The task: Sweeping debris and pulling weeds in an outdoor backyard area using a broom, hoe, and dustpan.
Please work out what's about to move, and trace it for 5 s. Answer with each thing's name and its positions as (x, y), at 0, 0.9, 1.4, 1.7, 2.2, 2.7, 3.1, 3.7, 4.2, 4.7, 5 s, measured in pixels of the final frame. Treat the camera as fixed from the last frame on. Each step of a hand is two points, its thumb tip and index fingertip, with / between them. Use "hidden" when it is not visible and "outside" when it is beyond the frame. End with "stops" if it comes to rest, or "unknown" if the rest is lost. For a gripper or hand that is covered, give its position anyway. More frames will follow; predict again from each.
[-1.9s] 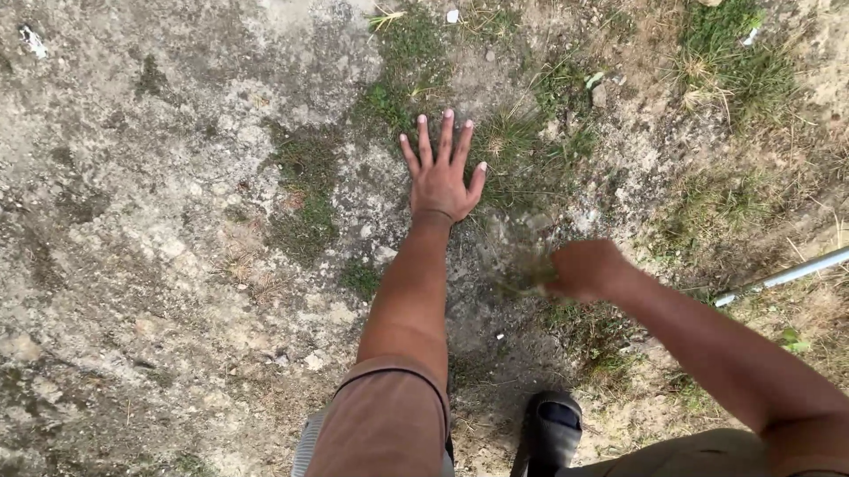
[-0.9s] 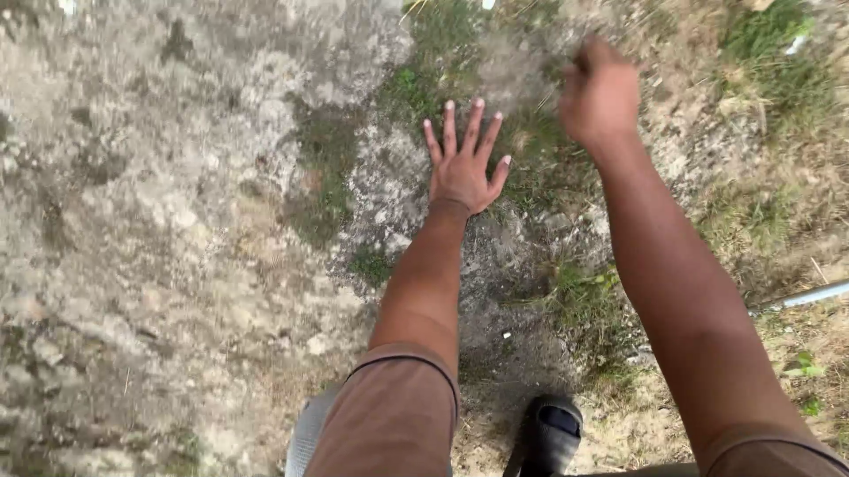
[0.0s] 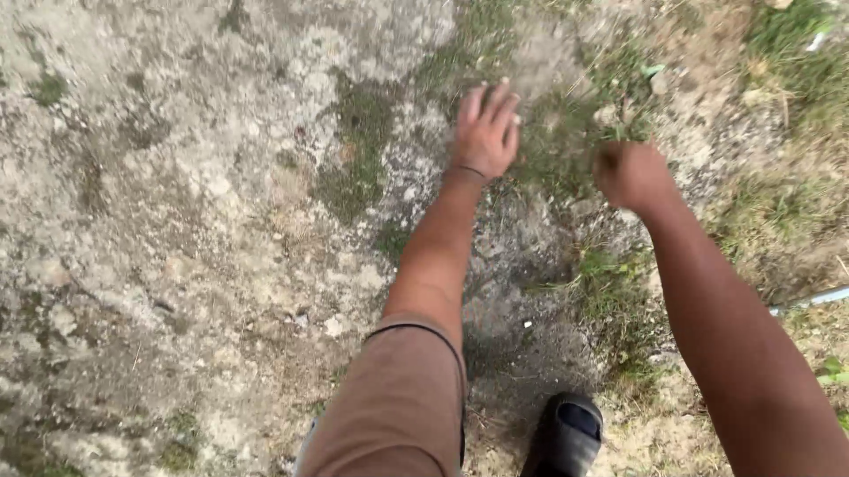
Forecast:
small metal-handled hoe: (816, 299) (816, 299) (816, 299) (816, 299) (831, 278) outside (718, 138) (656, 78) (606, 81) (602, 139) (673, 142)
left hand: (519, 117)/(515, 81) (521, 151)/(506, 118) (515, 174)/(517, 173) (567, 270)/(586, 258) (537, 221)/(516, 185) (549, 150)/(550, 142) (600, 263)/(597, 226) (501, 234)/(476, 202) (345, 344)/(348, 306) (335, 349)/(334, 317) (267, 367)/(270, 335)
right hand: (600, 158)/(605, 165) (551, 124)/(558, 113) (550, 133)/(567, 97) (584, 179)/(586, 178) (780, 283)/(838, 301) (828, 264)/(840, 263) (727, 200)/(736, 188) (653, 126)/(662, 108) (634, 115)/(641, 120) (639, 174)/(642, 169) (726, 211)/(753, 214)

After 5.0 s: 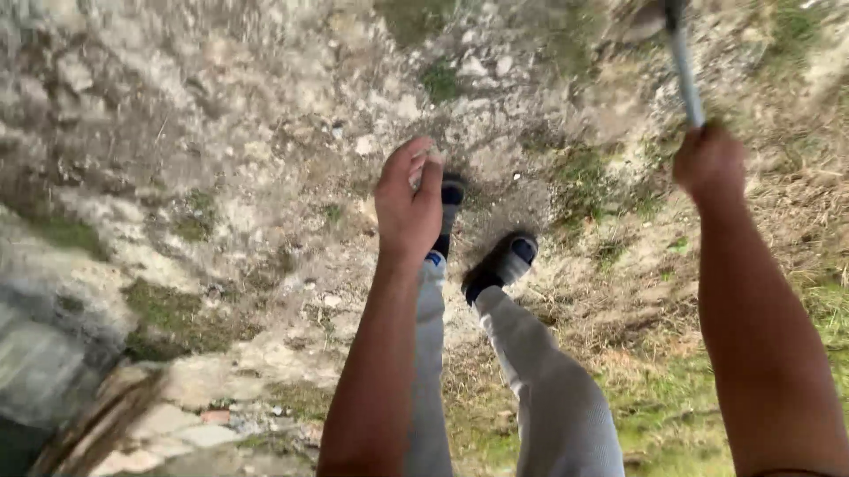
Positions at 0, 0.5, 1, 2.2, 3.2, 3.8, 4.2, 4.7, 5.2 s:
small metal-handled hoe: (685, 73) (652, 31) (626, 30) (628, 41) (736, 217) outside outside outside outside
left hand: (432, 157)/(422, 139) (418, 167)/(410, 149) (424, 172)/(415, 154) (431, 176)/(422, 159) (448, 212)/(438, 191) outside outside outside outside
right hand: (688, 129)/(699, 135) (654, 67)/(665, 62) (636, 55)/(648, 59) (648, 58)/(660, 55) (724, 262)/(717, 271) outside outside outside outside

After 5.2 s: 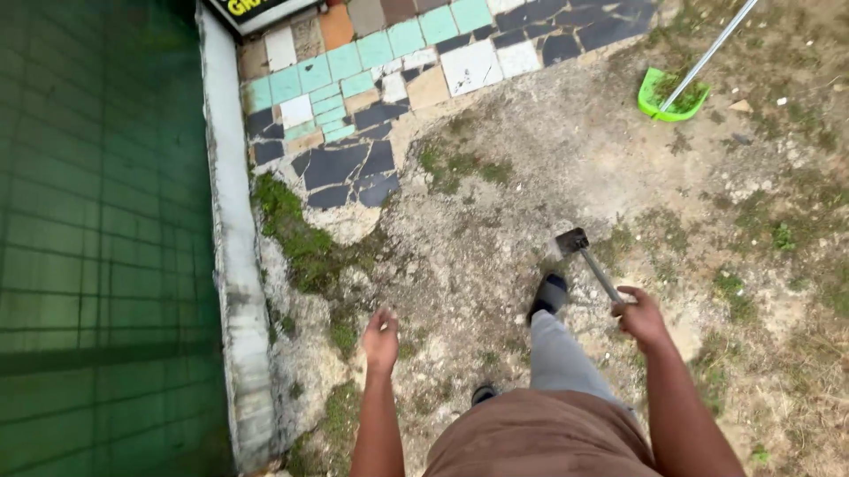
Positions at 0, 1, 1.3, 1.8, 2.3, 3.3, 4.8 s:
small metal-handled hoe: (597, 272) (685, 133) (669, 127) (669, 132) stops
green long-handled dustpan: (673, 95) (673, 95) (673, 95) (673, 95) (671, 88) outside outside
left hand: (391, 318)/(381, 307) (625, 12)/(630, 8) outside (730, 14)/outside (734, 3)/(727, 10) outside outside
right hand: (615, 307)/(618, 289) (690, 136)/(692, 141) (677, 129)/(674, 135) (656, 134)/(658, 141) (690, 144)/(689, 153) (559, 220)/(558, 230) outside

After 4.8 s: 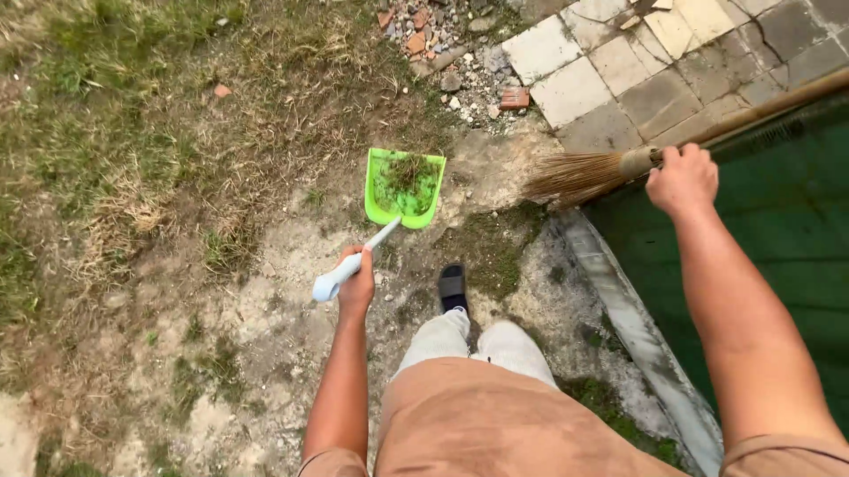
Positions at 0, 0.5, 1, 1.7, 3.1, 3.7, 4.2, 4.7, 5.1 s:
green long-handled dustpan: (403, 191) (376, 173) (301, 258) (271, 298) (226, 340) (225, 312) (248, 311) (247, 325) (257, 325)
straw broom with wooden handle: (670, 151) (623, 91) (589, 47) (368, 265) (258, 365) (396, 187) (291, 247) (227, 142) (247, 256)
clump of pulled weeds: (225, 249) (225, 249) (225, 249) (225, 249) (225, 249) (225, 249) (225, 249) (225, 249) (147, 296)
left hand: (369, 251)/(369, 255) (377, 224)/(377, 230) (312, 294)/(314, 301) (204, 365)/(207, 367) (92, 455)/(96, 455) (134, 377)/(138, 379) (173, 350)/(174, 352) (174, 356)/(174, 356) (170, 363)/(170, 365)

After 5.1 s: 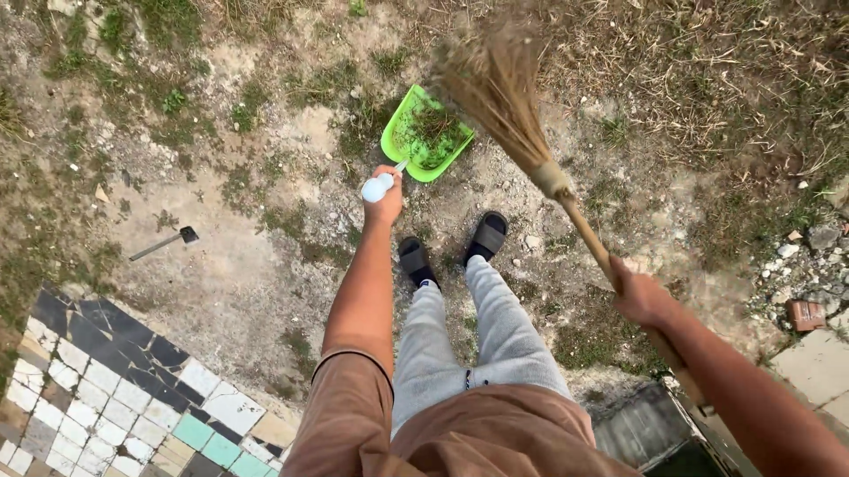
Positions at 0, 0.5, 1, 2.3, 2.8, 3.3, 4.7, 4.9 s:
green long-handled dustpan: (426, 136) (411, 140) (399, 138) (348, 167) (334, 169) (324, 186) (288, 202) (282, 207)
straw broom with wooden handle: (562, 196) (704, 165) (530, 229) hidden hidden (559, 111) (370, 131) (391, 209)
clump of pulled weeds: (454, 73) (415, 124) (402, 127) (355, 150) (344, 149) (325, 171) (289, 181) (284, 198)
left hand: (399, 171)/(396, 172) (392, 169)/(389, 169) (386, 168)/(383, 171) (348, 167)/(344, 162) (341, 170)/(339, 169) (313, 208)/(313, 206) (285, 232)/(284, 229) (284, 232)/(281, 229)
right hand: (622, 296)/(616, 251) (688, 302)/(723, 257) (586, 337)/(585, 290) unknown

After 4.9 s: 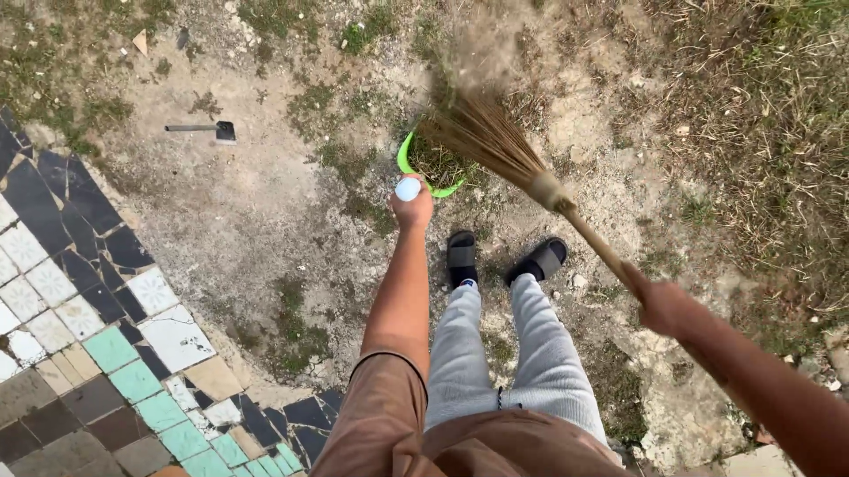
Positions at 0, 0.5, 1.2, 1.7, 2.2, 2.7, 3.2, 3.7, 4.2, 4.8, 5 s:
green long-handled dustpan: (435, 156) (438, 159) (423, 161) (376, 116) (352, 50) (314, 15) outside (271, 7) (275, 37) (280, 42) (274, 35)
straw broom with wooden handle: (562, 207) (737, 222) (551, 268) (697, 131) (502, 151) (575, 11) (397, 141) (424, 217) (292, 174) (324, 237) (259, 173)
clump of pulled weeds: (442, 148) (451, 145) (435, 152) (391, 109) (367, 46) (326, 9) outside (286, 10) (287, 40) (297, 44) (291, 39)
left hand: (422, 183)/(420, 179) (404, 188)/(403, 183) (393, 174)/(393, 169) (331, 144)/(330, 140) (293, 60)/(293, 56) (256, 52)/(255, 44) (233, 22)/(233, 20) (219, 13)/(220, 11) (229, 6)/(233, 4) (231, 4)/(234, 0) outside
right hand: (642, 305)/(627, 262) (689, 318)/(710, 296) (596, 421)/(606, 363) (640, 203)/(661, 193) (531, 278)/(538, 228) (544, 112)/(562, 93) (394, 265)/(416, 219) (360, 261)/(382, 262) (226, 272)/(269, 244) (246, 270)/(273, 267) (174, 238)/(225, 225)

